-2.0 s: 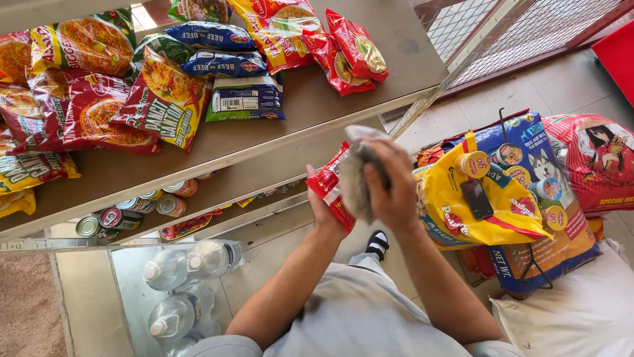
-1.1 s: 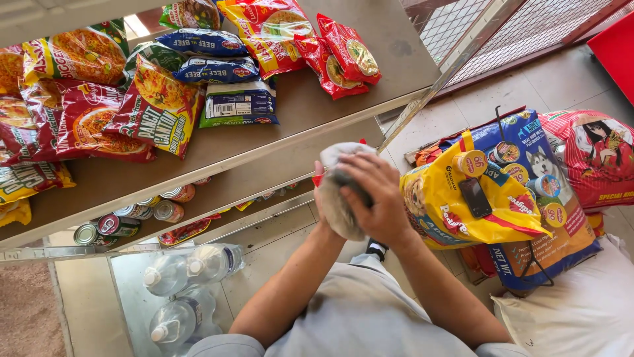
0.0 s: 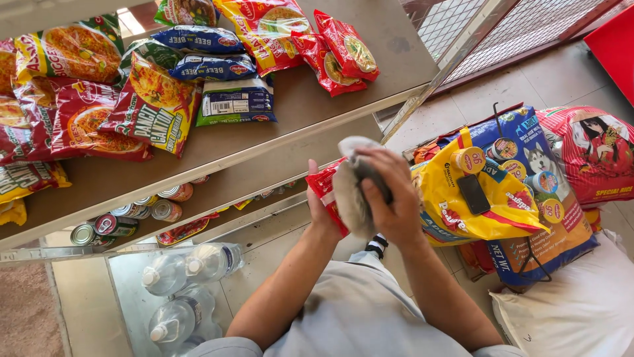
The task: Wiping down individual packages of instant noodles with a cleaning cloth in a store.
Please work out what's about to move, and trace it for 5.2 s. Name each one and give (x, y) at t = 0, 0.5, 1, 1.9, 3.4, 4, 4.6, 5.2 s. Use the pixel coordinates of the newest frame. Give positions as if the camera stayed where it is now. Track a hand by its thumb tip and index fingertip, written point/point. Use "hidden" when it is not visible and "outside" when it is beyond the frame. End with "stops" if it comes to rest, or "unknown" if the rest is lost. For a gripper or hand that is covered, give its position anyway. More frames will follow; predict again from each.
red chicken noodle packet: (333, 194) (346, 192) (341, 191) (373, 171) (401, 156) (370, 184) (346, 187) (352, 177)
gray and white cleaning cloth: (359, 186) (394, 169) (376, 175) (407, 165) (436, 148) (408, 161) (386, 165) (345, 174)
left hand: (318, 184)/(344, 165) (306, 159)/(359, 160) (311, 163)/(350, 161) (386, 169)/(341, 160) (377, 160)/(375, 168) (327, 168)/(347, 151) (307, 170)/(331, 159) (322, 166)/(347, 158)
right hand: (354, 188)/(347, 162) (392, 154)/(390, 138) (380, 161)/(376, 150) (423, 140)/(390, 143) (426, 131)/(424, 130) (393, 145)/(392, 144) (375, 149)/(379, 146) (347, 178)/(349, 153)

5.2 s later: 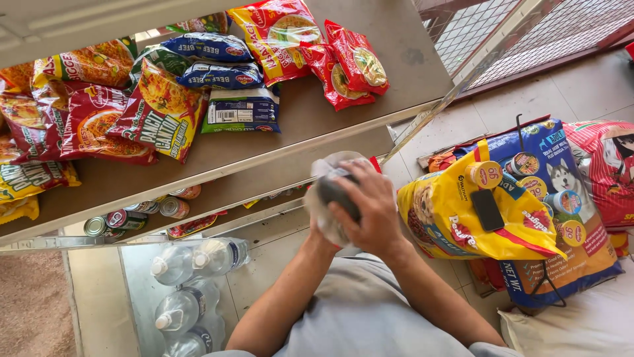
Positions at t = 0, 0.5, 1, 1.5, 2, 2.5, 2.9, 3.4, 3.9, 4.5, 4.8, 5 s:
red chicken noodle packet: (349, 193) (353, 199) (348, 188) (342, 187) (361, 182) (379, 173) (416, 172) (435, 185) (416, 196) (363, 201) (324, 220) (316, 223)
gray and white cleaning cloth: (335, 196) (405, 162) (357, 189) (384, 178) (401, 157) (408, 168) (444, 184) (488, 141) (430, 197) (345, 245) (335, 218) (349, 201)
left hand: (319, 180)/(346, 174) (322, 180)/(347, 175) (327, 175)/(351, 170) (323, 170)/(347, 165) (337, 164)/(360, 159) (355, 163)/(378, 157) (383, 178)/(396, 167) (418, 217)/(408, 198) (401, 226)/(390, 204) (336, 246)/(323, 221) (319, 232)/(312, 212) (307, 234)/(300, 212)
right hand: (336, 200)/(341, 176) (403, 159)/(406, 148) (350, 197)/(351, 177) (386, 182)/(381, 161) (398, 157)/(396, 137) (402, 177)/(399, 151) (445, 178)/(439, 153) (484, 138)/(483, 120) (436, 187)/(433, 164) (367, 224)/(363, 198) (333, 227)/(330, 205) (341, 207)/(345, 185)

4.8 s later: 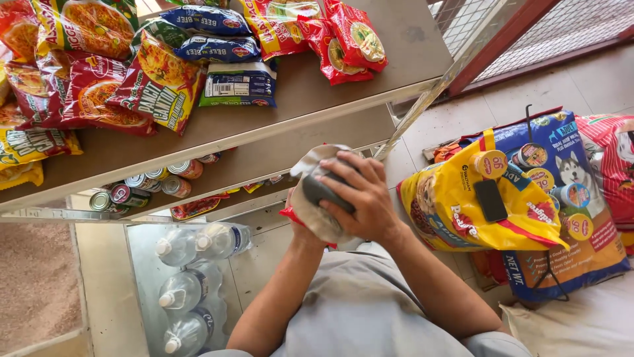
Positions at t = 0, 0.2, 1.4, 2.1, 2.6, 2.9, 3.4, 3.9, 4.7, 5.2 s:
red chicken noodle packet: (317, 200) (309, 203) (324, 189) (346, 185) (362, 189) (367, 177) (359, 180) (368, 206) (334, 181) (318, 212)
gray and white cleaning cloth: (323, 192) (336, 175) (374, 159) (403, 146) (407, 137) (382, 197) (383, 203) (382, 168) (320, 203) (319, 188)
left hand: (312, 212)/(306, 192) (300, 214)/(293, 191) (291, 172)/(322, 157) (310, 175)/(348, 159) (318, 185)/(361, 160) (324, 193)/(364, 161) (318, 196)/(354, 161) (322, 195)/(360, 162) (290, 169)/(338, 159) (292, 191)/(323, 178)
right hand: (320, 201)/(318, 179) (328, 180)/(332, 159) (374, 158)/(373, 140) (402, 151)/(400, 128) (406, 134)/(402, 115) (381, 206)/(370, 188) (386, 213)/(370, 185) (382, 178)/(372, 148) (310, 231)/(302, 188) (309, 201)/(324, 163)

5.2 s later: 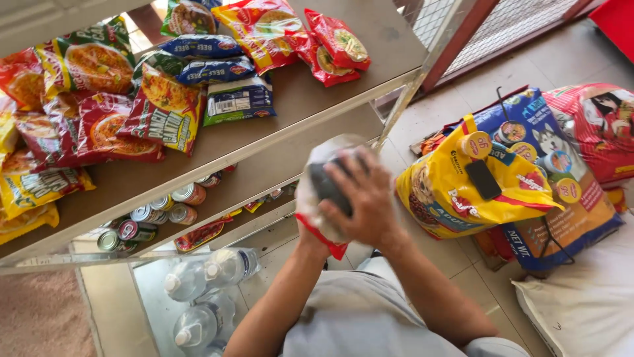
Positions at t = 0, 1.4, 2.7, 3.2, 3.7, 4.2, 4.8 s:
red chicken noodle packet: (329, 213) (322, 204) (326, 212) (315, 211) (321, 211) (321, 214) (325, 216)
gray and white cleaning cloth: (330, 186) (345, 170) (347, 191) (340, 188) (342, 185) (339, 191) (328, 200)
left hand: (300, 197)/(329, 180) (280, 175)/(335, 169) (293, 179)/(349, 181) (278, 179)/(335, 178) (279, 180)/(340, 179) (285, 183)/(340, 179) (293, 182)/(344, 181)
right hand: (322, 200)/(331, 162) (338, 181)/(344, 153) (328, 210)/(338, 181) (324, 204)/(332, 178) (326, 198)/(338, 173) (320, 209)/(328, 184) (318, 219)/(323, 191)

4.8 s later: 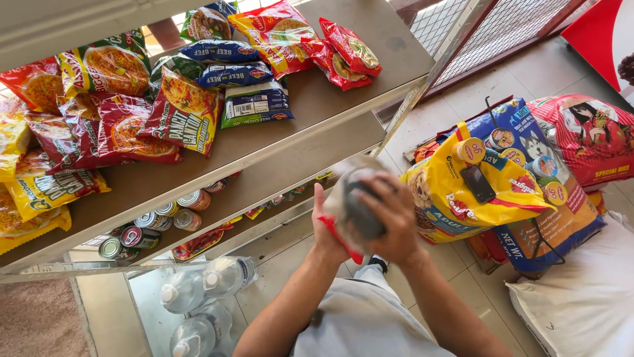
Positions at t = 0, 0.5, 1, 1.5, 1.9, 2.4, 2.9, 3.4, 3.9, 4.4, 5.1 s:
red chicken noodle packet: (346, 220) (345, 221) (348, 221) (344, 222) (347, 209) (343, 205) (342, 206) (348, 191) (370, 172) (393, 160) (407, 162)
gray and white cleaning cloth: (357, 202) (359, 194) (377, 178) (359, 189) (337, 231) (335, 227) (331, 231) (341, 216) (398, 188) (436, 146) (461, 140)
left hand: (312, 188)/(364, 185) (310, 186)/(364, 185) (303, 190)/(363, 187) (305, 189)/(355, 184) (308, 186)/(360, 182) (305, 196)/(353, 184) (299, 189)/(354, 183) (301, 182)/(349, 166) (343, 177)/(349, 143) (405, 169)/(372, 153) (389, 188)/(387, 168)
right hand: (346, 222)/(352, 193) (347, 215)/(357, 186) (361, 194)/(372, 168) (348, 217)/(356, 180) (331, 266)/(332, 222) (326, 261)/(329, 213) (321, 262)/(325, 212) (339, 246)/(334, 200) (397, 169)/(388, 156) (434, 140)/(420, 126) (456, 144)/(435, 126)

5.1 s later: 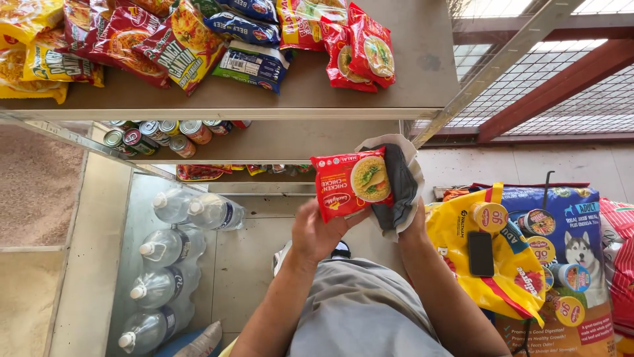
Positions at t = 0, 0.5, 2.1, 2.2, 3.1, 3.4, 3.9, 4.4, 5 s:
red chicken noodle packet: (352, 182) (323, 191) (261, 171) (247, 181) (258, 170) (260, 187) (271, 185) (296, 189) (304, 179)
gray and white cleaning cloth: (398, 184) (378, 165) (195, 184) (226, 171) (214, 181) (271, 156) (289, 153) (296, 159) (313, 134)
left hand: (313, 197)/(335, 179) (282, 173)/(321, 172) (254, 173)/(255, 167) (235, 151)/(265, 158) (227, 147)/(258, 153) (237, 144)/(283, 156) (249, 139)/(294, 152) (269, 152)/(313, 157) (269, 139)/(321, 138)
right hand: (389, 186)/(382, 157) (374, 174)/(368, 144) (191, 203)/(206, 160) (212, 198)/(227, 155) (200, 204)/(217, 164) (247, 173)/(284, 139) (265, 169)/(303, 136) (270, 178)/(302, 139) (300, 156)/(322, 115)

